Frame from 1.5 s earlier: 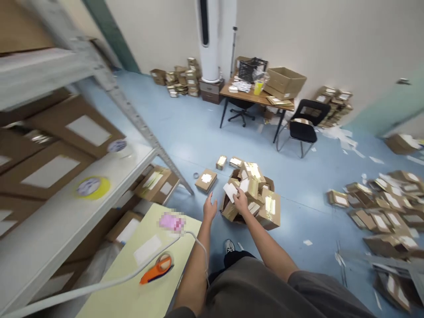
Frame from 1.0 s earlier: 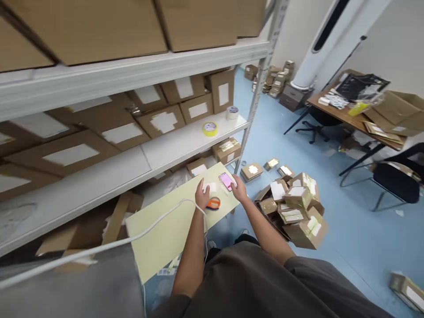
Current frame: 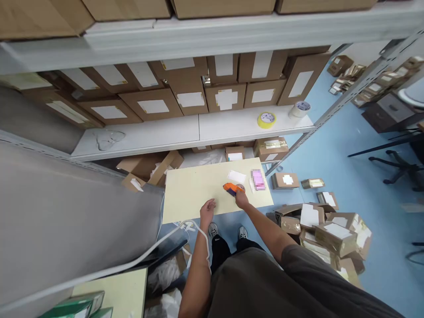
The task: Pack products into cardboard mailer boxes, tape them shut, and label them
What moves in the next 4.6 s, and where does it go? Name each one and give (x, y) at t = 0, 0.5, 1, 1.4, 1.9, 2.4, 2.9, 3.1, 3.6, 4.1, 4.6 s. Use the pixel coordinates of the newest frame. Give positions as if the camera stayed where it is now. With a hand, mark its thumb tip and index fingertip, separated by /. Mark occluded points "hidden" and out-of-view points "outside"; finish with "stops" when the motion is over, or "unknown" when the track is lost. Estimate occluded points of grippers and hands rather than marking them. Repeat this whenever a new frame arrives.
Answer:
orange and blue tape dispenser: (232, 189) (222, 179) (220, 169) (223, 156) (228, 128) (230, 127) (234, 126) stops
left hand: (214, 201)/(215, 199) (205, 176)/(208, 172) (196, 162)/(201, 166) (198, 151)/(205, 150) (201, 149)/(189, 141) (198, 163)/(194, 157) (177, 211)/(174, 204) (161, 238)/(156, 230) outside outside outside
right hand: (232, 194)/(232, 191) (222, 190)/(225, 183) (217, 178)/(221, 171) (223, 162)/(225, 155) (231, 132)/(229, 127) (226, 137)/(224, 129) (197, 186)/(197, 189) (180, 208)/(179, 208) (116, 292)/(112, 288) outside outside

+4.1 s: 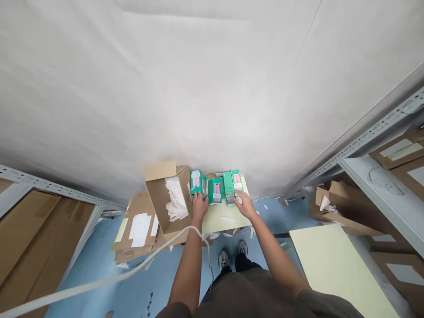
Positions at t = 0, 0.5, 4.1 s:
green product box with white top: (196, 182) (200, 181) (375, 285)
left hand: (206, 197)/(202, 189) (206, 195)/(204, 190) (366, 273)/(363, 267)
right hand: (234, 198)/(232, 190) (218, 193)/(217, 187) (365, 289)/(380, 292)

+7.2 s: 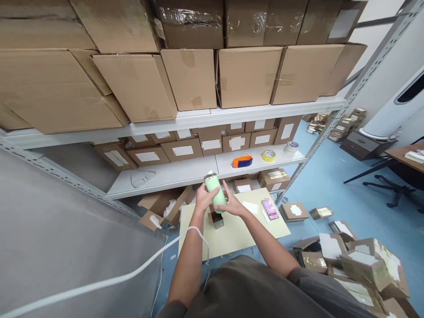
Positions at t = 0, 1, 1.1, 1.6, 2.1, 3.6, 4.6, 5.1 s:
mint green bottle: (215, 191) (219, 193) (220, 191) (215, 196) (211, 207) hidden hidden hidden
left hand: (221, 187)/(215, 183) (219, 185)/(211, 172) (217, 183)/(205, 171) (218, 188)/(210, 188) (212, 202)/(206, 195) unknown
right hand: (213, 209)/(221, 181) (215, 206)/(223, 182) (215, 205)/(225, 182) (212, 211)/(219, 190) (220, 215)/(222, 213) (219, 222)/(218, 217) (219, 218)/(222, 218) (215, 218)/(216, 217)

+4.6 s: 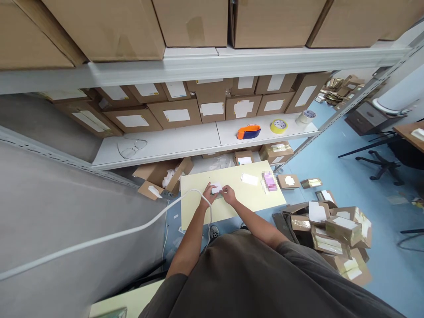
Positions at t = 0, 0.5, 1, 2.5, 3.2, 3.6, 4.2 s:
orange and blue tape dispenser: (248, 133) (248, 133) (248, 133) (242, 133) (244, 191) (247, 193) (253, 196)
green product box with white top: (217, 192) (214, 189) (188, 181) (192, 182) stops
left hand: (219, 193)/(216, 188) (214, 188)/(210, 183) (188, 179)/(186, 176) (226, 171)/(222, 167) (222, 197)/(221, 192) (220, 214)/(218, 209) (211, 276)/(206, 264)
right hand: (219, 191)/(223, 191) (215, 190)/(216, 189) (185, 182)/(187, 180) (247, 138)/(244, 134) (248, 197)/(245, 191) unknown

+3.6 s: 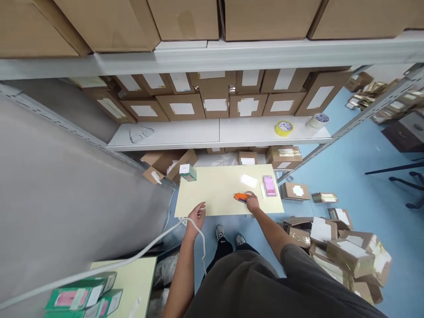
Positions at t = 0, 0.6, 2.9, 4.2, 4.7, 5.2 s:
brown cardboard mailer box with white labels: hidden hidden hidden (197, 268) (204, 203) (220, 193)
left hand: (205, 208)/(205, 203) (182, 264)/(181, 252) unknown

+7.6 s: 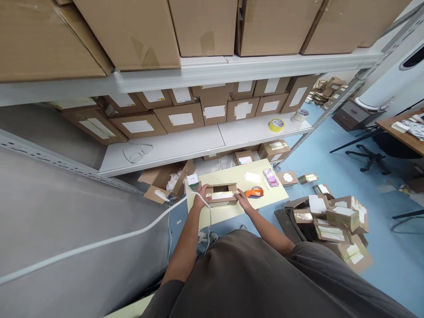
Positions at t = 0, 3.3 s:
orange and blue tape dispenser: (254, 193) (237, 197)
brown cardboard mailer box with white labels: (221, 194) (233, 207)
left hand: (211, 198)/(209, 187) (229, 192)/(230, 196)
right hand: (234, 193)/(235, 189) (241, 199)/(240, 198)

